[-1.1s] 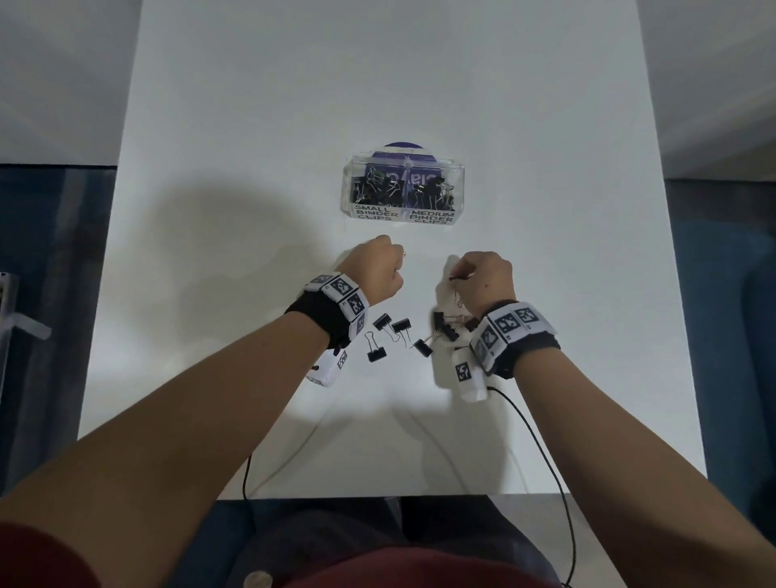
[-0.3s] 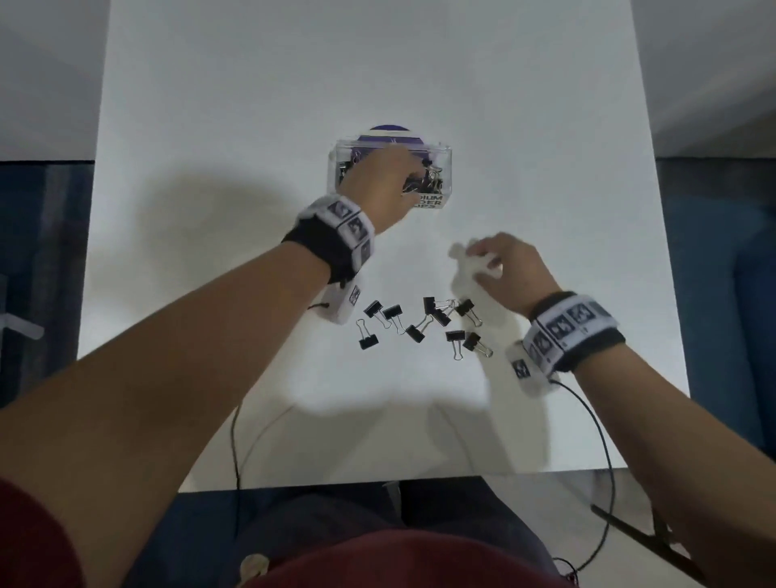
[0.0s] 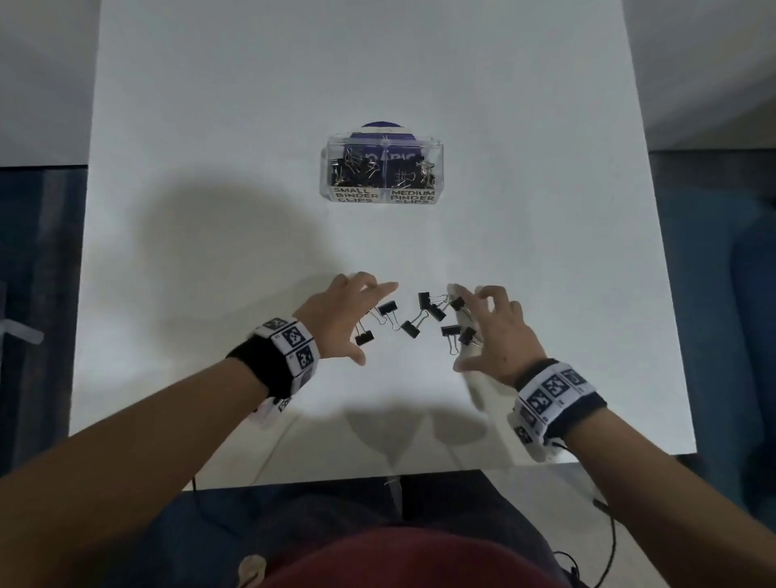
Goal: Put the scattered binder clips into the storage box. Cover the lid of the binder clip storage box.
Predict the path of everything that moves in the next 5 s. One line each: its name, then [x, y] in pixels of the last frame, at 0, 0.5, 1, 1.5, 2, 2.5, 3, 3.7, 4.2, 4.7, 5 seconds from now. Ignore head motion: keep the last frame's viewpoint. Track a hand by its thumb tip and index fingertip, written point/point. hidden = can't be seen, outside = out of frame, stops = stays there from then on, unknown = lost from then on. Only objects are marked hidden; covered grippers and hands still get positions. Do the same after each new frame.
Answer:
black binder clip: [364, 337] [364, 337] [364, 337] [364, 337] [364, 337] [364, 337] [364, 337] [364, 337] [404, 328] [424, 168] hidden
black binder clip: [387, 308] [387, 304] [384, 270] hidden hidden hidden hidden hidden hidden hidden hidden
black binder clip: [424, 299] [424, 299] [424, 299] [424, 299] [424, 299] [424, 299] [401, 304] hidden hidden hidden hidden
black binder clip: [435, 313] [435, 313] [422, 307] [426, 153] hidden hidden hidden hidden hidden hidden hidden
black binder clip: [457, 303] [443, 311] hidden hidden hidden hidden hidden hidden hidden hidden hidden
black binder clip: [450, 331] [436, 323] [436, 313] [437, 303] [440, 306] [485, 316] hidden hidden hidden hidden hidden
left hand: [365, 364]/[391, 287] [385, 317]/[390, 302] [379, 274]/[379, 270] [417, 155]/[409, 154] [385, 309]/[375, 291] [357, 278]/[369, 276] [399, 307]/[397, 290] [382, 334]/[389, 337] [412, 336]/[394, 312] [429, 179]/[421, 159] [353, 140]/[337, 134]
right hand: [458, 370]/[454, 290] [434, 335]/[433, 313] [445, 312]/[442, 310] [434, 160]/[434, 154] [455, 320]/[420, 306] [483, 311]/[459, 298] [423, 339]/[408, 321] [410, 180]/[429, 158] [513, 395]/[507, 393] [528, 480]/[527, 485] [485, 269]/[486, 293]

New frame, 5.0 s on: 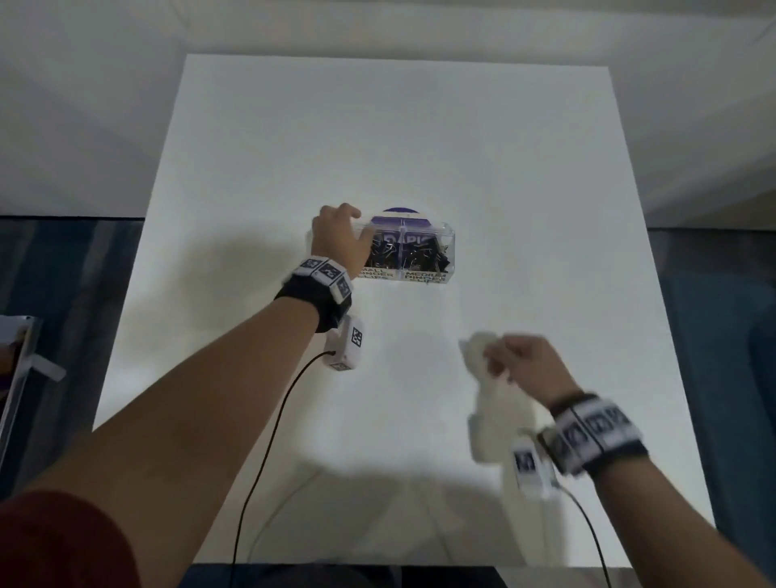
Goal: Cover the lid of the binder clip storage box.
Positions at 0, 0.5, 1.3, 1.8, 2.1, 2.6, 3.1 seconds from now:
clear plastic box lid: [400, 225] [397, 200] [411, 225] [407, 239] [398, 248] [417, 242] [412, 208]
left hand: [372, 226]/[359, 219] [355, 194]/[350, 224] [414, 209]/[400, 209] [414, 252]/[416, 246] [384, 298]/[394, 251] [420, 234]/[425, 232] [415, 200]/[422, 204]
right hand: [490, 349]/[491, 374] [461, 198]/[446, 215] [448, 262]/[443, 252] [470, 237]/[455, 230] [465, 299]/[470, 265] [458, 273]/[452, 273] [436, 238]/[443, 230]

